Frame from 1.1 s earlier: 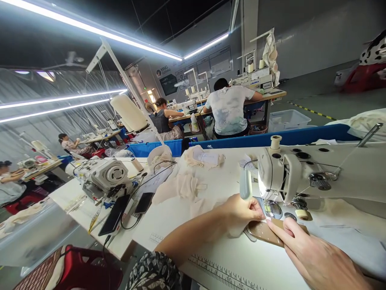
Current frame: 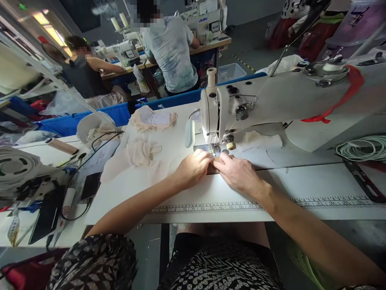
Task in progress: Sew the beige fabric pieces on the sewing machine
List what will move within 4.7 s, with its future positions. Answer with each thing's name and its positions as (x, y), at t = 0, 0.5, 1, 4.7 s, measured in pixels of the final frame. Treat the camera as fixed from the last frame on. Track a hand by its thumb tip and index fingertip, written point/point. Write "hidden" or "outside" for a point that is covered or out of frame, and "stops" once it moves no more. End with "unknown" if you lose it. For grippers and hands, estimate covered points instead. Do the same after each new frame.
right hand: (221, 166)/(215, 166) (228, 161)/(217, 159) (233, 159)/(222, 159) (243, 165)/(240, 168)

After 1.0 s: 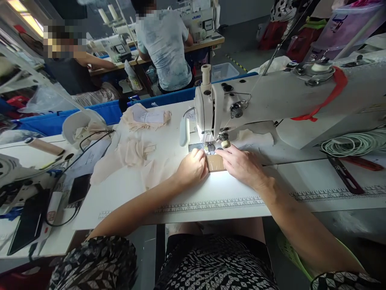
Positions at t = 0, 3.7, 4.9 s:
right hand: (227, 157)/(217, 157) (237, 163)/(234, 166) (212, 159)/(212, 164)

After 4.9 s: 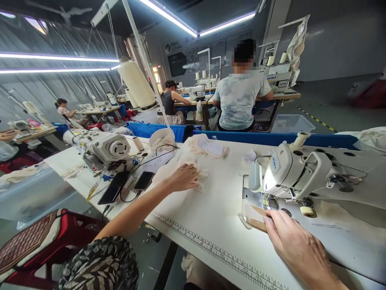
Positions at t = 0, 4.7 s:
left hand: (196, 184)/(195, 180) (211, 186)/(203, 185)
right hand: (268, 217)/(265, 223) (301, 243)/(282, 226)

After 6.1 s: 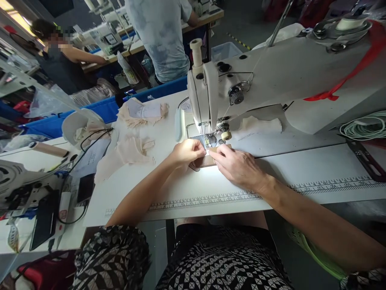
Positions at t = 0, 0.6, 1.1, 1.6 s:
sheer beige fabric piece: (192, 164) (178, 164) (181, 164) (183, 161)
left hand: (205, 153)/(200, 155) (206, 158)/(209, 157) (206, 158)/(210, 152) (206, 154)/(209, 151)
right hand: (220, 159)/(211, 156) (217, 160)/(211, 156) (224, 152)/(216, 151) (224, 150)/(218, 150)

